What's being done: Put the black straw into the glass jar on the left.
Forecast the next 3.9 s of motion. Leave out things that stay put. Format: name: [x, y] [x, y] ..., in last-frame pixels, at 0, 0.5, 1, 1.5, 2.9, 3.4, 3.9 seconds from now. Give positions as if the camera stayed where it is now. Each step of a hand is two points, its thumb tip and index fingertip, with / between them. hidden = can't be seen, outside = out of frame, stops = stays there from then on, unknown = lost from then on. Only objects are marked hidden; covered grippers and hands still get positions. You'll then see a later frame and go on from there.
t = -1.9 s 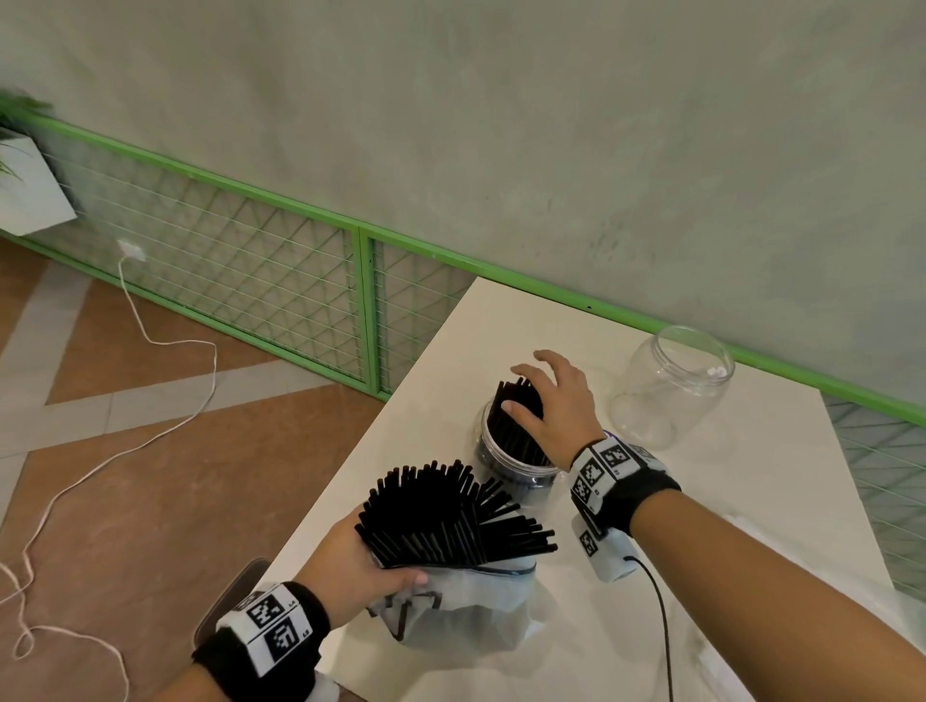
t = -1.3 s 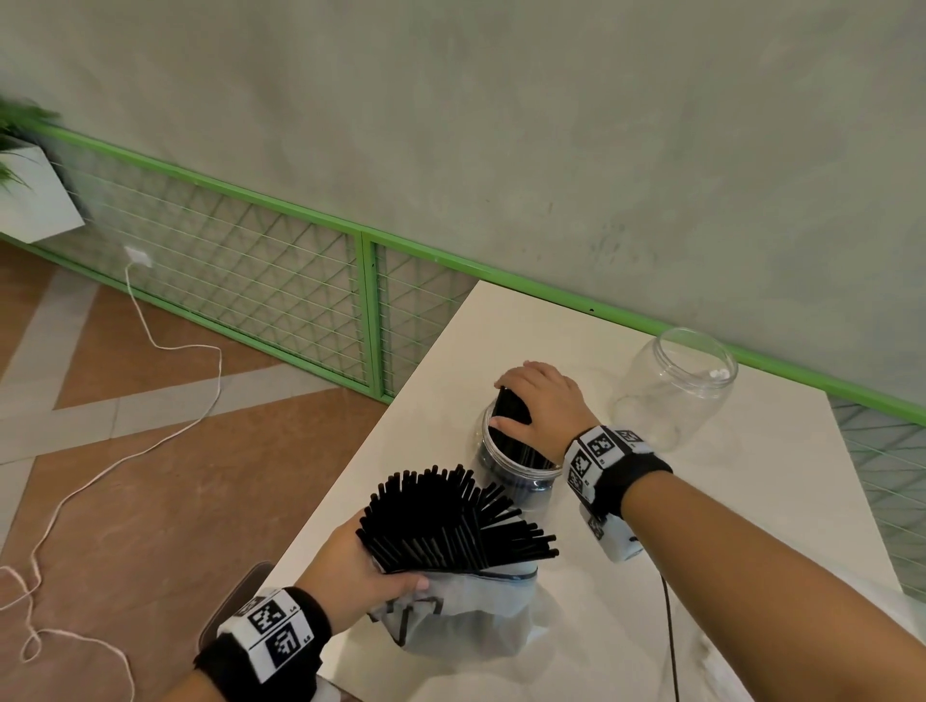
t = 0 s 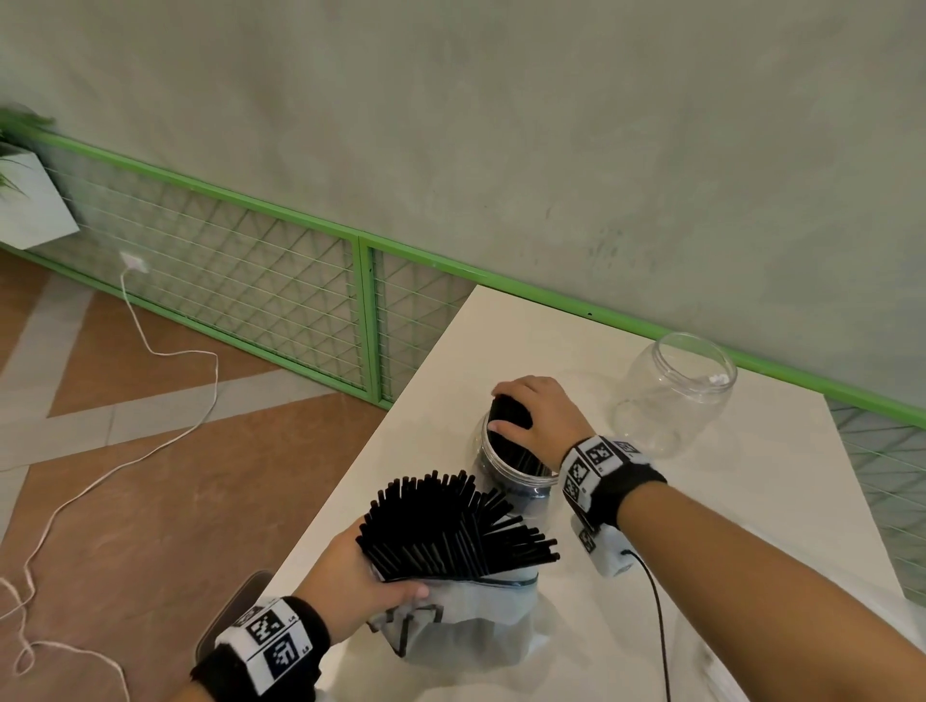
bunch of black straws: hidden hidden hidden [470, 542] [528, 515] [541, 497] [542, 487]
right hand: [491, 422]/[494, 389] [513, 391]/[510, 368] [563, 575]/[547, 530] [437, 555]/[449, 515] [493, 499]/[508, 505] [516, 458]/[519, 472] [519, 439]/[521, 454]

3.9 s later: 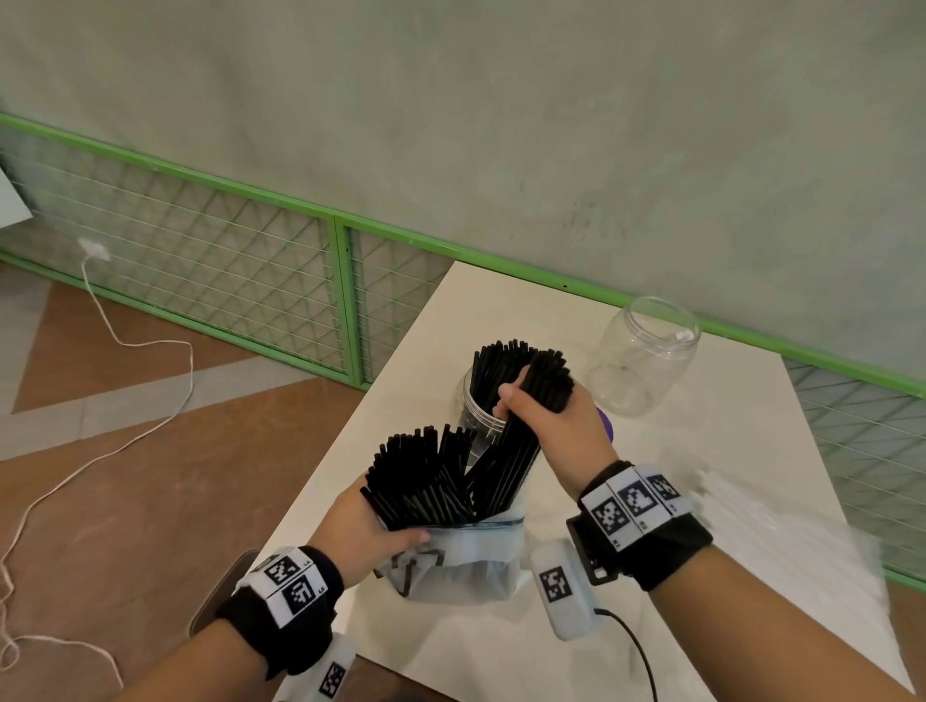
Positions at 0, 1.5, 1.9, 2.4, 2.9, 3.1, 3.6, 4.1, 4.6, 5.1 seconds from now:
pair of black straws: hidden [505, 490] [505, 490] [505, 490] [493, 484] [485, 468] hidden hidden hidden hidden
bunch of black straws: hidden hidden hidden hidden hidden hidden hidden [482, 457] [487, 476] [546, 415]
right hand: [501, 384]/[504, 395] [548, 312]/[543, 308] [497, 400]/[528, 351] [535, 366]/[541, 335] [493, 476]/[484, 476] [471, 441]/[486, 456] [437, 522]/[443, 438] [453, 453]/[459, 451] [459, 488]/[465, 482] [520, 394]/[509, 402]

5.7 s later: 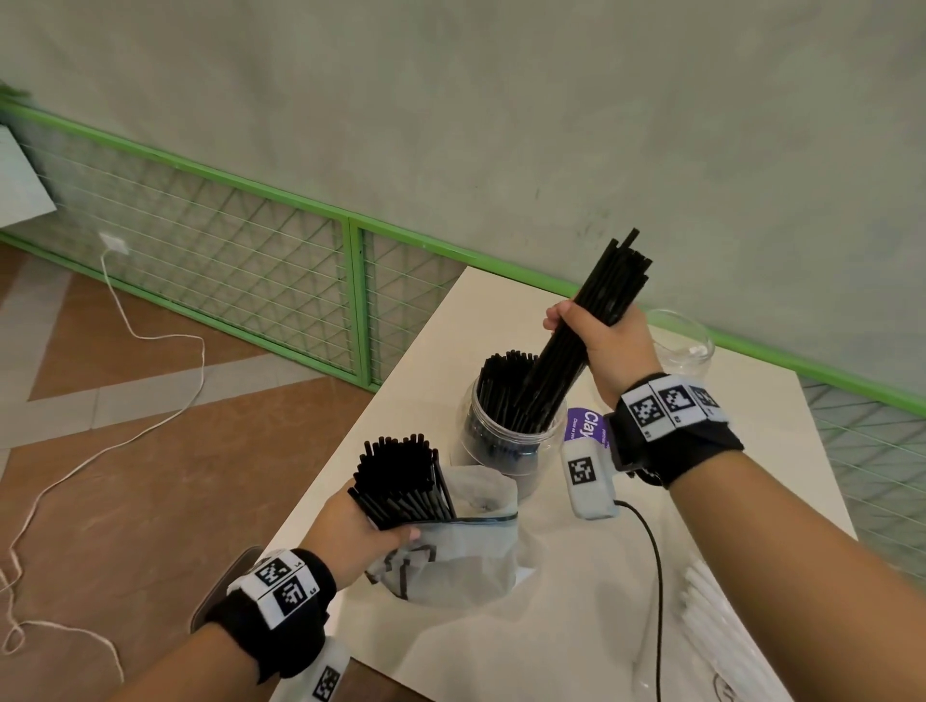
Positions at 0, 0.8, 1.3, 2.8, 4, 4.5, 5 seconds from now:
bunch of black straws: [582, 331] [558, 368] hidden hidden hidden hidden hidden
bunch of black straws: hidden hidden hidden hidden [586, 336] [540, 355] [550, 366]
translucent plastic bag: [450, 549] [449, 543] [448, 543] [426, 562] [452, 530] stops
left hand: [416, 528]/[398, 482] [413, 525]/[397, 482] [412, 525]/[398, 481] [420, 531]/[406, 483] [415, 498]/[394, 470] [414, 502]/[393, 477] [410, 505]/[391, 479]
right hand: [560, 304]/[556, 310] [529, 382]/[562, 368] [532, 362]/[566, 327] [416, 509]/[434, 421] [579, 286]/[581, 289] [513, 351]/[516, 351] [521, 359]/[526, 357]

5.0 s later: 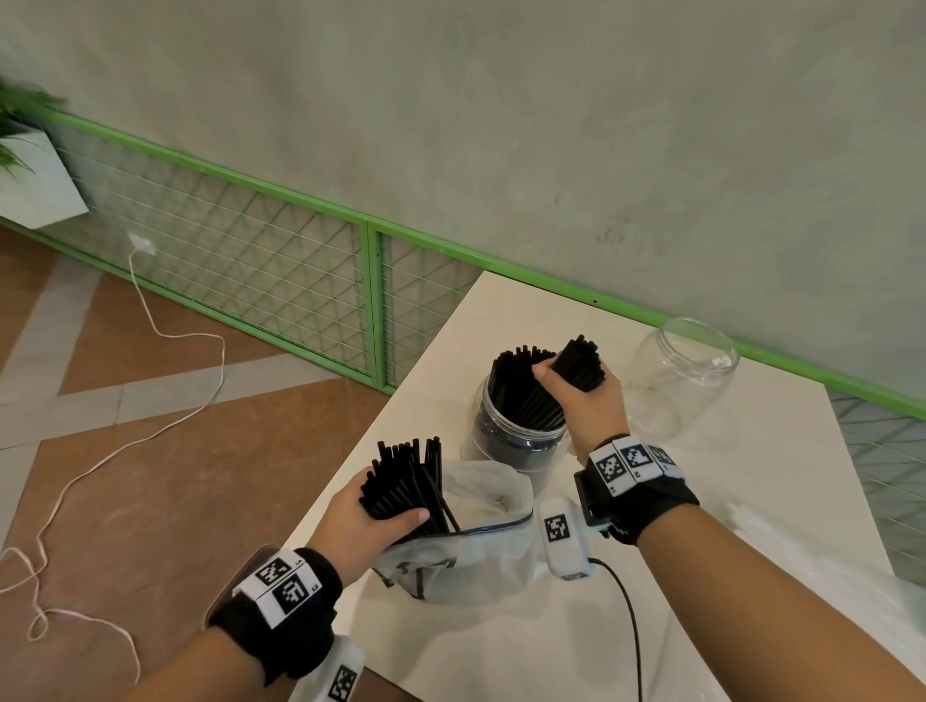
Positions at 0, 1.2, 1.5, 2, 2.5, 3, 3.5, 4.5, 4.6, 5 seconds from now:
bunch of black straws: hidden hidden hidden hidden hidden hidden hidden [477, 489] [481, 494] [493, 498]
bunch of black straws: hidden hidden hidden hidden hidden hidden hidden [381, 497] [384, 497] [402, 498]
translucent plastic bag: [463, 538] [454, 520] [452, 513] [454, 513] [455, 528] [461, 537] [452, 550] [434, 571] stops
right hand: [538, 368]/[543, 367] [493, 395]/[508, 331] [486, 385]/[493, 360] [490, 377]/[510, 350] [493, 375]/[506, 362] [497, 370]/[504, 342] [483, 451]/[485, 411] [448, 476]/[454, 478] [453, 486]/[460, 486] [455, 523]/[465, 522]

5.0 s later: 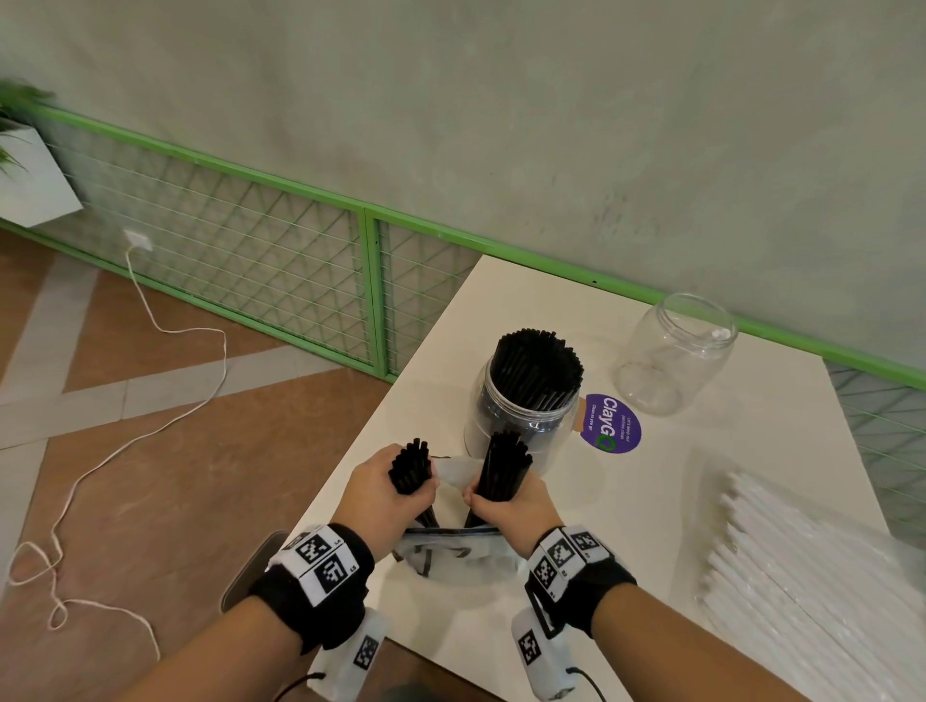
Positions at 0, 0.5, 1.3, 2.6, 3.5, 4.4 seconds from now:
bunch of black straws: [501, 470] [609, 323] [530, 362] hidden hidden hidden
right hand: [464, 495]/[474, 495] [566, 313]/[563, 313] [531, 289]/[524, 288] [530, 337]/[505, 315] [493, 362]/[492, 343] [484, 428]/[483, 397]

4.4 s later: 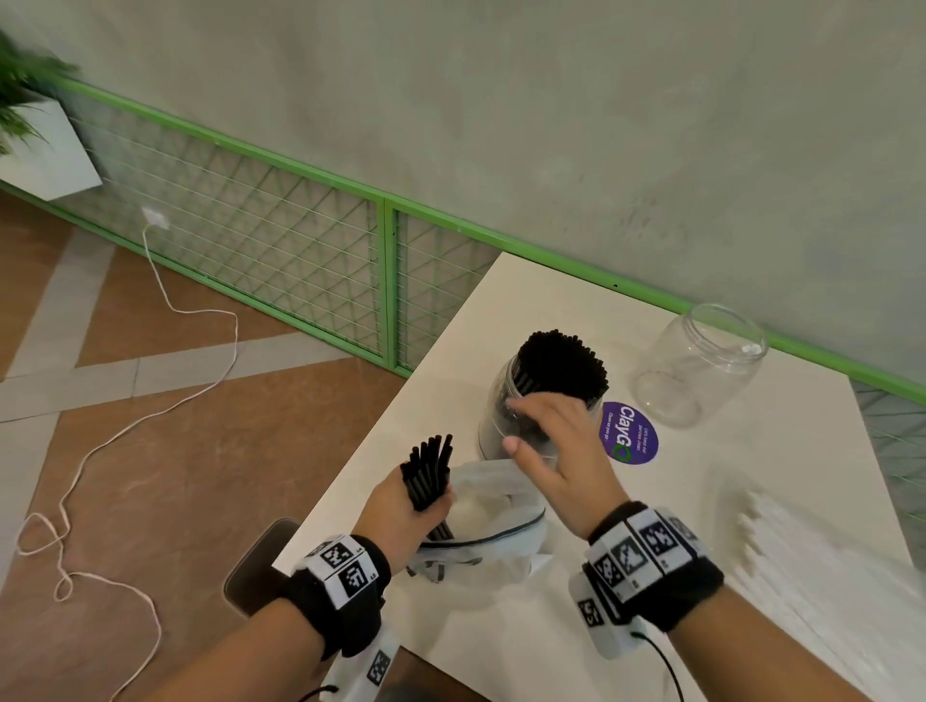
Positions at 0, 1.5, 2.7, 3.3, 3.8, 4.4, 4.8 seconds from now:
bunch of black straws: [428, 481] [657, 368] [590, 341] [552, 380] hidden hidden hidden
left hand: [454, 494]/[444, 486] [484, 508]/[481, 435] [498, 430]/[527, 384] [497, 433]/[525, 386] [496, 434]/[525, 386] [497, 422]/[524, 383] [562, 418]/[540, 356]
right hand: [507, 438]/[505, 404] [607, 358]/[599, 366] [547, 353]/[548, 356] [534, 379]/[527, 370] [541, 381]/[528, 350] [526, 397]/[552, 318] [547, 406]/[571, 353]

